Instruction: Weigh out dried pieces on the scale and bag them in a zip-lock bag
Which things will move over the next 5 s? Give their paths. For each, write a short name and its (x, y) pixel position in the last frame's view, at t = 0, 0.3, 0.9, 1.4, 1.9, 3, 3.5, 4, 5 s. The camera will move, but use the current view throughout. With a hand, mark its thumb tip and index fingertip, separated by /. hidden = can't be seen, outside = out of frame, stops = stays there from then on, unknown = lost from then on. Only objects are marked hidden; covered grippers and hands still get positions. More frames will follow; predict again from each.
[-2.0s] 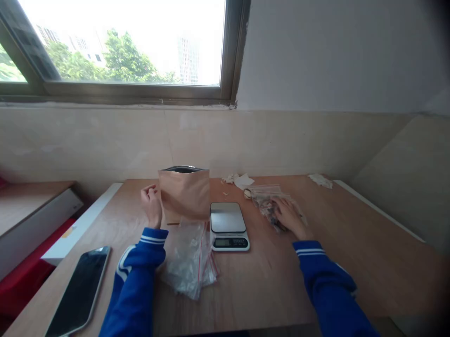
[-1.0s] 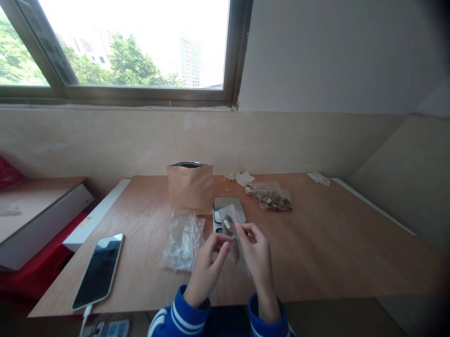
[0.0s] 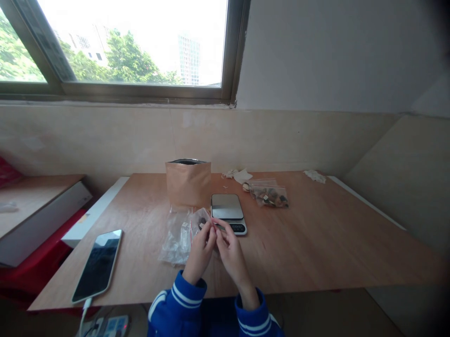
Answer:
clear zip-lock bag: (204, 223) (206, 222) (204, 207) (195, 208) (191, 208) (189, 209) (190, 210) (192, 207) (197, 208)
handful of dried pieces: hidden hidden (197, 205) (193, 204) (194, 202) (189, 163) hidden hidden hidden
left hand: (215, 228)/(219, 225) (211, 228)/(210, 237) (189, 210)/(204, 211) (191, 210)/(201, 211) (189, 211)/(194, 207) (185, 213)/(189, 207) (185, 218)/(190, 209) (190, 222)/(190, 208) (194, 217)/(195, 215)
right hand: (216, 230)/(212, 220) (225, 228)/(225, 234) (219, 201)/(219, 205) (190, 211)/(190, 207) (190, 207)/(188, 204) (184, 163)/(186, 165) (188, 170)/(183, 170) (196, 174)/(192, 172) (193, 213)/(191, 210)

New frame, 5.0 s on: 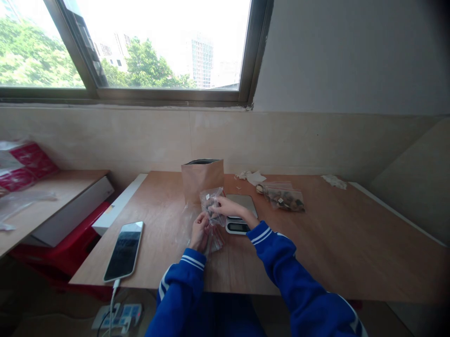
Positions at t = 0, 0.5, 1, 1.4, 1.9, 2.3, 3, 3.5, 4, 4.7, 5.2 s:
clear zip-lock bag: (212, 206) (212, 206) (206, 199) (205, 200) (206, 200) (206, 201) (203, 201) (206, 203) (212, 206) (204, 204) (204, 206)
handful of dried pieces: hidden hidden (204, 209) (204, 209) (205, 209) (204, 209) (201, 208) (202, 208) (210, 207) (217, 165) (203, 162)
left hand: (210, 215)/(210, 214) (210, 213)/(208, 210) (201, 212)/(202, 209) (201, 211)/(203, 206) (201, 211)/(204, 207) (201, 211)/(203, 207) (200, 212)/(200, 206) (202, 212)/(203, 204) (207, 214)/(207, 211) (197, 213)/(199, 205) (197, 213)/(204, 206)
right hand: (209, 210)/(207, 208) (209, 200)/(208, 202) (218, 173)/(219, 177) (201, 157)/(201, 161) (202, 161)/(201, 168) (209, 170)/(203, 172) (212, 205)/(211, 202) (208, 211)/(209, 207) (206, 210)/(204, 206) (216, 162)/(217, 161) (198, 162)/(198, 163)

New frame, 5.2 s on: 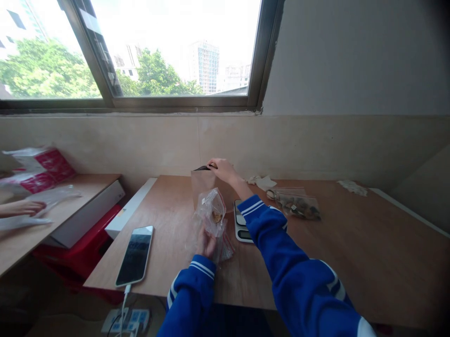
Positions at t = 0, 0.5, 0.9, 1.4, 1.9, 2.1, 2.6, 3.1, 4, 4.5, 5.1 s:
clear zip-lock bag: (212, 212) (212, 212) (210, 211) (211, 213) (212, 212) (220, 214) (227, 226) (209, 237) (214, 232) (211, 240) (211, 240)
clear zip-lock bag: hidden hidden hidden hidden hidden hidden hidden (301, 205) (301, 205) (303, 205) (286, 216)
tan dried slice: (217, 215) (219, 217) (219, 217) (228, 163) hidden hidden hidden hidden hidden hidden hidden
left hand: (206, 218)/(213, 211) (207, 218)/(212, 213) (207, 220)/(211, 213) (207, 220)/(209, 213) (209, 219)/(212, 214) (220, 219)/(221, 216) (218, 225)/(222, 226) (195, 225)/(195, 227) (199, 224)/(193, 221) (219, 238)/(214, 224) (237, 239)/(233, 219)
right hand: (207, 166)/(207, 167) (213, 164)/(209, 164) (216, 221)/(212, 216) (229, 162)/(227, 163) (232, 170)/(225, 167) (227, 202)/(225, 203) (238, 204)/(231, 205) (231, 223)/(227, 220) (288, 219)/(297, 212) (292, 215)/(291, 214) (301, 227)/(300, 227)

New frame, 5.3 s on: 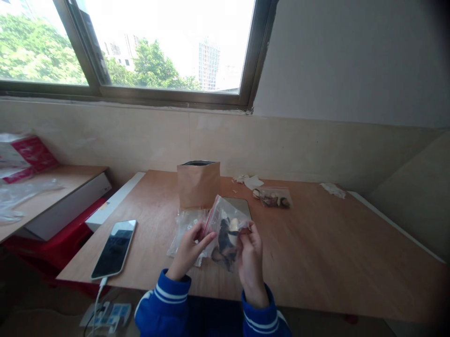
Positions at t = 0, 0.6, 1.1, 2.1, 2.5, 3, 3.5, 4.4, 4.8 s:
clear zip-lock bag: (227, 234) (195, 220) (198, 222) (194, 214) (195, 215) (191, 214) stops
handful of dried pieces: hidden hidden hidden (194, 213) (198, 215) (199, 210) (202, 205) (197, 158) (200, 163)
left hand: (215, 234)/(210, 234) (213, 243)/(213, 234) (207, 233)/(206, 243) (192, 212)/(199, 210) (193, 214)/(195, 208) (192, 214)/(195, 209) (192, 213)/(197, 209) stops
right hand: (240, 224)/(239, 227) (208, 228)/(208, 228) (215, 233)/(212, 235) (209, 210)/(203, 208) (194, 219)/(189, 204) (196, 214)/(194, 205) (198, 205)/(199, 197) (192, 160)/(192, 154) (196, 166)/(198, 163)

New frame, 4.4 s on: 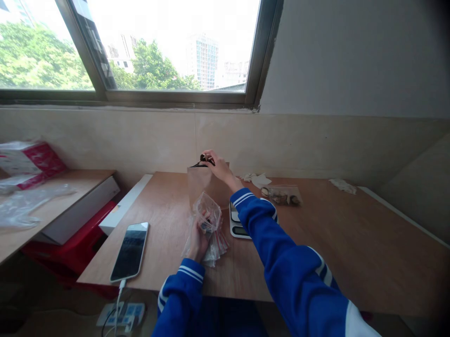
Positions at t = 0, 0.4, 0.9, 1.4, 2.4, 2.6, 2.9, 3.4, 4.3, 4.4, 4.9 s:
clear zip-lock bag: (207, 213) (206, 213) (206, 214) (203, 219) (211, 218) (208, 216) (210, 214) (216, 212) stops
handful of dried pieces: (206, 222) (206, 222) (206, 224) (207, 224) (211, 225) (214, 220) (219, 214) (219, 212) (220, 220) (219, 219) (228, 215)
right hand: (202, 162)/(202, 155) (206, 167)/(208, 164) (205, 167)/(204, 168) (208, 214)/(204, 218) (211, 233)/(204, 224) (209, 231)/(204, 223) (210, 220)/(209, 211) (213, 213)/(210, 207) (209, 222)/(210, 215) (209, 222)/(211, 215) (217, 215)/(220, 211)

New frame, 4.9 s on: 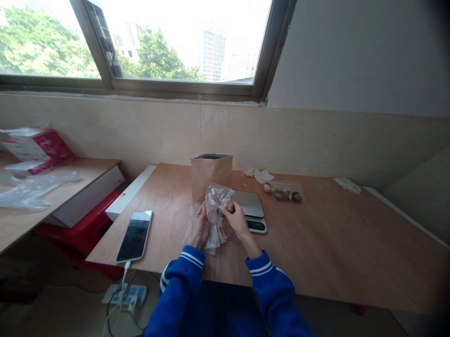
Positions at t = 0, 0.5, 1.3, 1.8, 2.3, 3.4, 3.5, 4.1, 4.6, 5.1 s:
clear zip-lock bag: (218, 203) (217, 204) (219, 207) (219, 206) (241, 213) (208, 221) (206, 225) (208, 228) stops
clear zip-lock bag: (287, 192) (287, 192) (287, 192) (287, 192) (287, 192) (287, 192) (291, 189) (301, 239) (262, 254) (230, 220)
handful of dried pieces: (229, 207) (229, 146) hidden hidden hidden hidden hidden hidden hidden hidden
left hand: (205, 206)/(207, 200) (208, 209)/(208, 203) (210, 209)/(209, 204) (211, 210)/(210, 204) (219, 210)/(225, 207) (210, 224)/(209, 212) (213, 227)/(211, 215) (255, 235)/(247, 211) (244, 237)/(245, 247) (233, 223)/(235, 232)
right hand: (219, 206)/(222, 203) (222, 146)/(224, 145) (210, 156)/(214, 154) (225, 173)/(223, 171) (259, 191)/(253, 196) (276, 197)/(283, 195) (279, 196)/(280, 196) (328, 233)/(333, 235) (265, 222)/(272, 214) (235, 232)/(229, 231)

